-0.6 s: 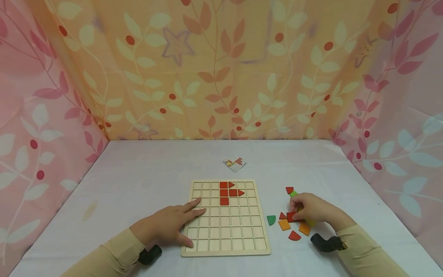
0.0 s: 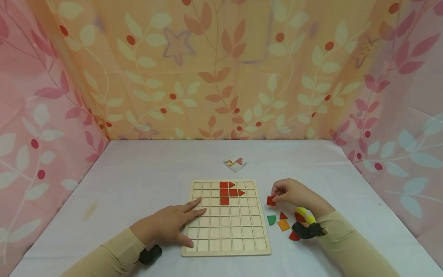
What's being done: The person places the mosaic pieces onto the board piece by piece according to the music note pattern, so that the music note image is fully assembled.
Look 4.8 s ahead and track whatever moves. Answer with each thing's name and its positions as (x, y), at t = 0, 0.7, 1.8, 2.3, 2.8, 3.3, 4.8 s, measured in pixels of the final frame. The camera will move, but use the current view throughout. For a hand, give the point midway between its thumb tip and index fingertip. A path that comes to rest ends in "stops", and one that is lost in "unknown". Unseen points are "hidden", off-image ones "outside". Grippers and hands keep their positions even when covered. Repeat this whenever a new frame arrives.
red square tile: (271, 201) (239, 198) (234, 201) stops
red square tile: hidden (311, 199) (311, 199) (311, 199) (311, 199) (311, 199) (281, 190)
right hand: (272, 201) (241, 196) (237, 199) (265, 190) (299, 192) (313, 199) (284, 189)

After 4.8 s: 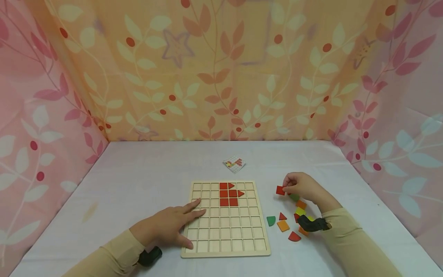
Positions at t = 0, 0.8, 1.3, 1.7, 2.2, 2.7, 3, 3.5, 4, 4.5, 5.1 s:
red square tile: (280, 190) (245, 199) (243, 201) stops
red triangle tile: (282, 217) (282, 217) (282, 217) (282, 217) (282, 217) (282, 217) (282, 217) (282, 216) (283, 213) (282, 212) (264, 203)
right hand: (284, 190) (247, 197) (244, 200) (244, 201) (254, 199) (273, 200) (280, 211) (282, 218) (283, 216) (282, 215) (264, 204)

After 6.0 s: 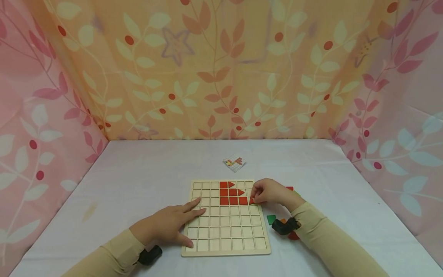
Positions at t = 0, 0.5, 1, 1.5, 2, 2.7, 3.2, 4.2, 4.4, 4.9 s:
orange square tile: (301, 204) (301, 204) (301, 204) (301, 204) (301, 204) (303, 204) (302, 203) (239, 205) (231, 206) (226, 209)
right hand: (253, 201) (252, 202) (254, 202) (271, 193) (296, 200) (303, 207) (301, 204) (239, 204) (232, 205) (227, 207)

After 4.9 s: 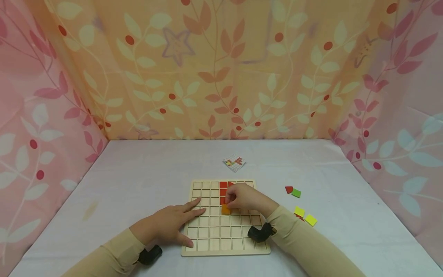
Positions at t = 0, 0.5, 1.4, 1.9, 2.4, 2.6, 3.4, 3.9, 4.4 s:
light green square tile: (296, 193) (296, 193) (296, 193) (296, 193) (296, 193) (296, 193) (297, 193) (294, 191) (265, 192)
right hand: (227, 207) (224, 209) (222, 212) (242, 197) (276, 185) (286, 186) (297, 195) (297, 192) (267, 193)

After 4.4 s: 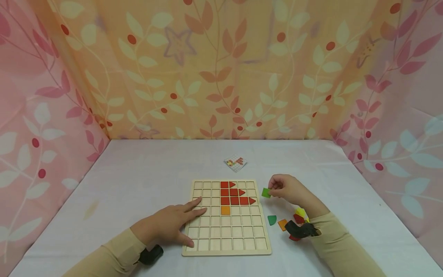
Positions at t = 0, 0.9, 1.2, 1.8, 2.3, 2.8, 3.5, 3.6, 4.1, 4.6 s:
light green square tile: (267, 192) (227, 215) (227, 218) stops
orange square tile: (282, 225) (282, 225) (282, 225) (282, 225) (282, 225) (282, 225) (282, 225) (285, 226) (284, 225) (274, 219)
right hand: (268, 193) (229, 213) (228, 216) (227, 219) (227, 218) (249, 208) (281, 223) (283, 225) (284, 227) (275, 218)

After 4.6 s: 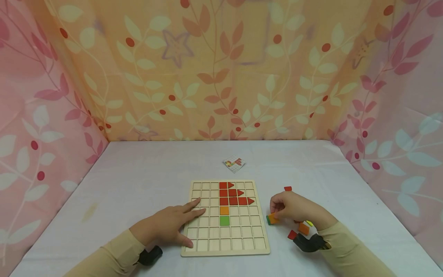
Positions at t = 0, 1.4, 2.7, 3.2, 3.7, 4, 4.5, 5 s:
orange square tile: (273, 219) (225, 230) stops
red shield-shaped tile: (288, 189) (288, 189) (288, 189) (288, 190) (288, 190) (287, 190) (281, 192) (261, 196)
right hand: (273, 217) (227, 228) (245, 214) (273, 194) (288, 195) (289, 195) (285, 194) (263, 196)

